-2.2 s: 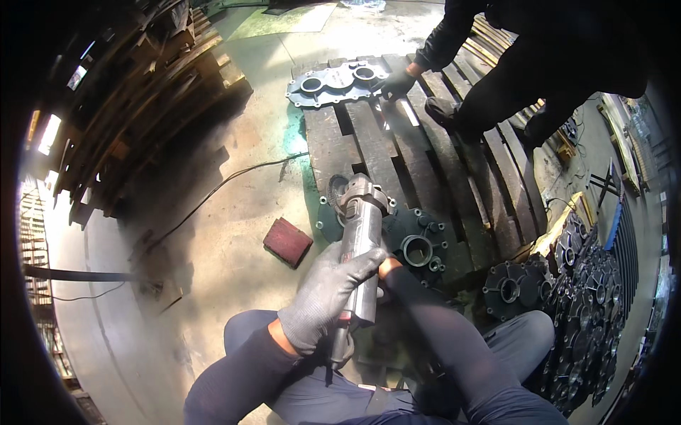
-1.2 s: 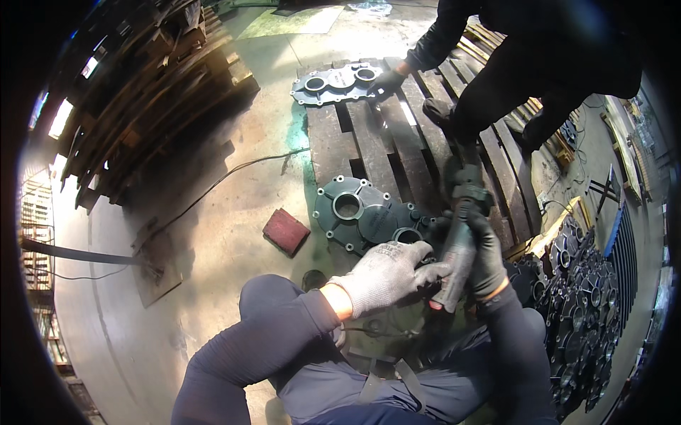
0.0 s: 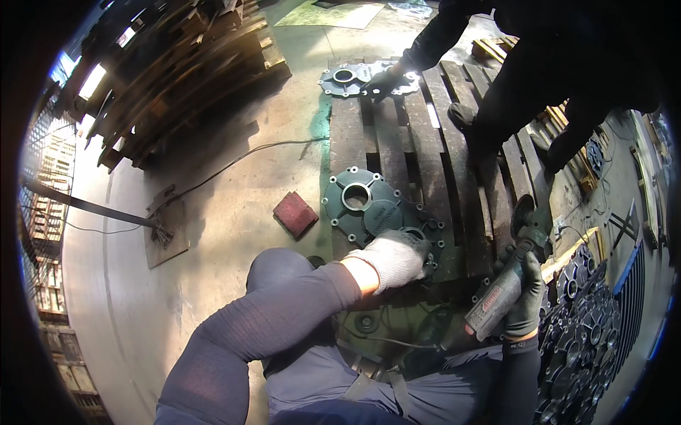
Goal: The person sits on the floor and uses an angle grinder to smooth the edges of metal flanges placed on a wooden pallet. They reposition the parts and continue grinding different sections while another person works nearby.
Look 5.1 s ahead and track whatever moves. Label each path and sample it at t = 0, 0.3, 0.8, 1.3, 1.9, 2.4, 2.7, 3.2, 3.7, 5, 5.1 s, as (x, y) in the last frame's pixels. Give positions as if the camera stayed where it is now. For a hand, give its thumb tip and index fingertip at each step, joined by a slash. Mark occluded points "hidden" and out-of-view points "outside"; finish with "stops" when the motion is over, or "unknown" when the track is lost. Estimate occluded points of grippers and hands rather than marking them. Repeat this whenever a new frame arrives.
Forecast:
angle grinder: (513, 274) (510, 271) (502, 271) (499, 271) (495, 270) (492, 268) (489, 265) (479, 254) (469, 245) (473, 250) (473, 250)
left hand: (427, 269)/(415, 255) (427, 270)/(413, 255) (419, 270)/(411, 257) (419, 269)/(411, 257) (422, 269)/(411, 257) (426, 272)/(412, 259) (419, 269)/(402, 253) (338, 164)/(332, 165) (330, 108)/(326, 104) (328, 109)/(324, 93) (327, 109)/(327, 92)
right hand: (530, 257)/(512, 248) (525, 256)/(506, 248) (518, 256)/(501, 251) (514, 257)/(500, 251) (506, 256)/(491, 251) (503, 256)/(488, 248) (502, 254)/(486, 245) (484, 237)/(473, 238) (470, 246)/(469, 234) (474, 244)/(467, 247) (474, 244)/(467, 247)

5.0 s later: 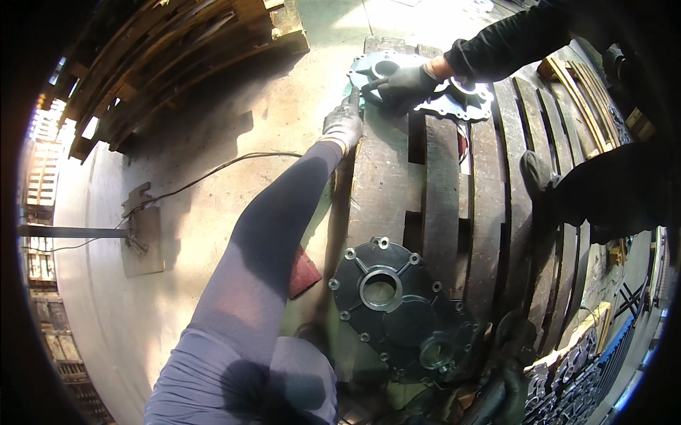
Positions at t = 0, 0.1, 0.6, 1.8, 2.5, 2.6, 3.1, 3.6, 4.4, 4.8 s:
angle grinder: (500, 374) (500, 374) (500, 372) (498, 372) (500, 375) (503, 377) (501, 396) (513, 414) (527, 420) (525, 411)
dark gray metal flange: (406, 321) (406, 321) (406, 321) (406, 321) (406, 321) (406, 321) (406, 321) (412, 328) (398, 314) (380, 345)
light blue-gray metal flange: (422, 83) (422, 83) (422, 83) (422, 83) (422, 83) (428, 85) (431, 130) (438, 146) stops
left hand: (355, 114)/(352, 88) (354, 112)/(357, 85) (352, 118)/(365, 87) (357, 92)/(358, 76) (397, 110)/(394, 76) (398, 116)/(395, 81) (423, 174)/(416, 149) (434, 311)/(446, 279) (408, 307)/(411, 301) (393, 348)/(397, 343)
right hand: (505, 371)/(495, 364) (505, 371)/(495, 363) (502, 370)/(495, 359) (503, 371)/(493, 362) (507, 371)/(497, 367) (509, 373)/(500, 369) (508, 395)/(501, 384) (521, 409)/(509, 399) (556, 411)/(549, 388) (555, 404)/(538, 379)

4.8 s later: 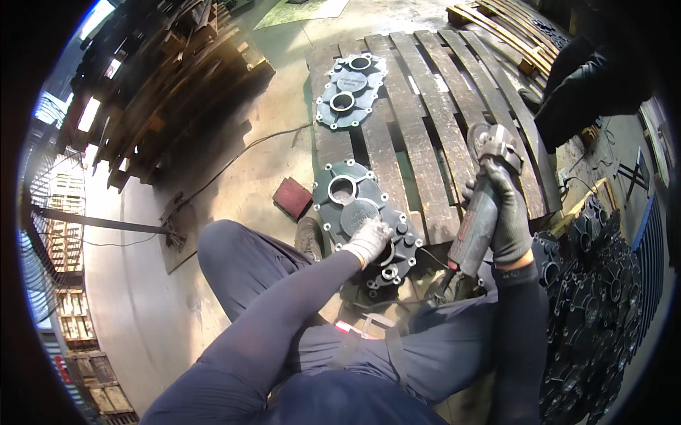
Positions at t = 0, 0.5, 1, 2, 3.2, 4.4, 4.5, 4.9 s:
angle grinder: (485, 202) (463, 193) (477, 200) (498, 205) (474, 228) (477, 219) stops
light blue-gray metal flange: (350, 85) (350, 85) (352, 84) (402, 128) stops
left hand: (383, 237)/(387, 235) (322, 118)/(316, 115) (351, 118)/(343, 119) (480, 203)/(486, 216) (476, 270)/(463, 264) (436, 202)/(440, 186) (432, 208)/(439, 189) (424, 217)/(436, 192)
right hand: (493, 168)/(478, 173) (472, 171)/(464, 178) (482, 182)/(474, 189) (508, 183)/(496, 184) (464, 219)/(470, 220) (462, 219)/(474, 209) (460, 217)/(472, 208) (459, 217)/(469, 207)

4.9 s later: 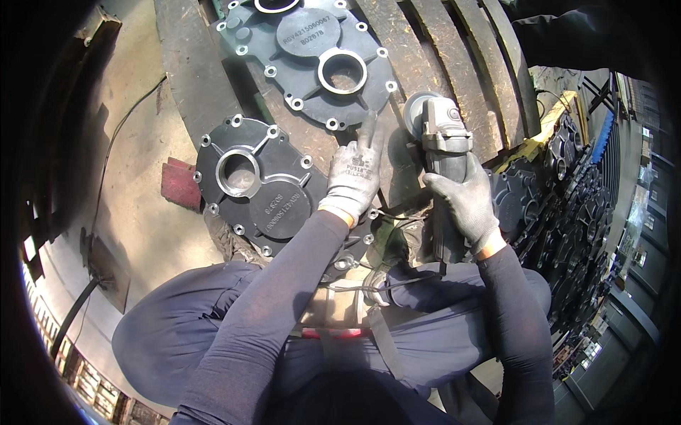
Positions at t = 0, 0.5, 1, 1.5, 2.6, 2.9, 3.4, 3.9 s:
angle grinder: (449, 172) (445, 175) (422, 185) (413, 180) (418, 190) (433, 186) (392, 187) (378, 190)
left hand: (366, 160)/(378, 121) (363, 160)/(374, 125) (319, 129)/(319, 114) (321, 129)/(323, 115) (326, 127)/(326, 113) (308, 118)/(309, 104) (245, 97)/(249, 89) (257, 101)/(256, 92)
right hand: (430, 176)/(439, 153) (428, 178)/(436, 154) (407, 193)/(417, 169) (398, 192)/(410, 167) (404, 198)/(410, 178) (418, 194)/(423, 171) (381, 198)/(391, 162) (375, 207)/(385, 173)

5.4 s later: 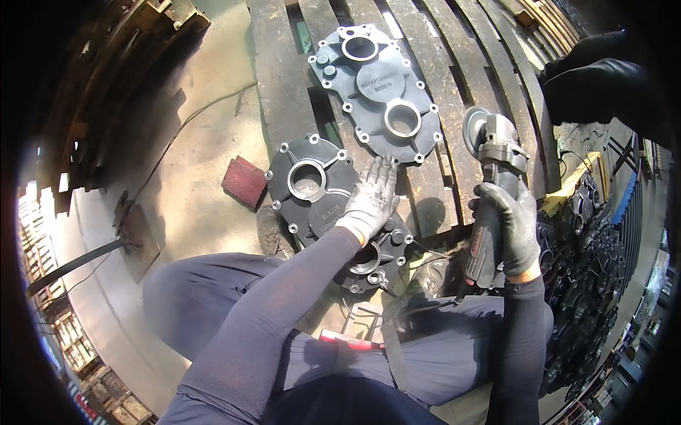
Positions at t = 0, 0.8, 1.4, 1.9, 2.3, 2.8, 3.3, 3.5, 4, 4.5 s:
angle grinder: (496, 194) (491, 200) (519, 130) stops
left hand: (397, 198)/(394, 166) (370, 167)/(366, 153) (369, 168)/(350, 154) (371, 192)/(353, 182) (360, 218)/(367, 204) (357, 221)/(365, 205) (354, 218)/(362, 205) (353, 217)/(363, 204) (359, 210)/(357, 204) (359, 212)/(355, 201)
right hand: (488, 186)/(487, 179) (474, 194)/(478, 183) (574, 156)/(545, 157) (499, 209)/(499, 210) (468, 206)/(473, 204) (468, 207)/(473, 203) (468, 204)/(473, 200) stops

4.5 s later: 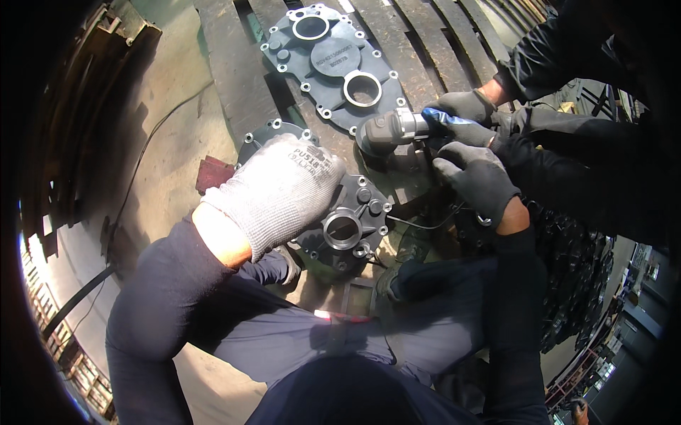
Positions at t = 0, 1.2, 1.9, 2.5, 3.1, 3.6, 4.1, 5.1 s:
left hand: (325, 186)/(321, 176) (311, 240)/(318, 221) (324, 232)/(321, 226) (323, 230)/(322, 221) (316, 225)/(313, 214) stops
right hand: (436, 160)/(442, 156) (420, 176)/(419, 169) (392, 197)/(386, 184) (389, 198)/(387, 186) (388, 190)/(390, 179) stops

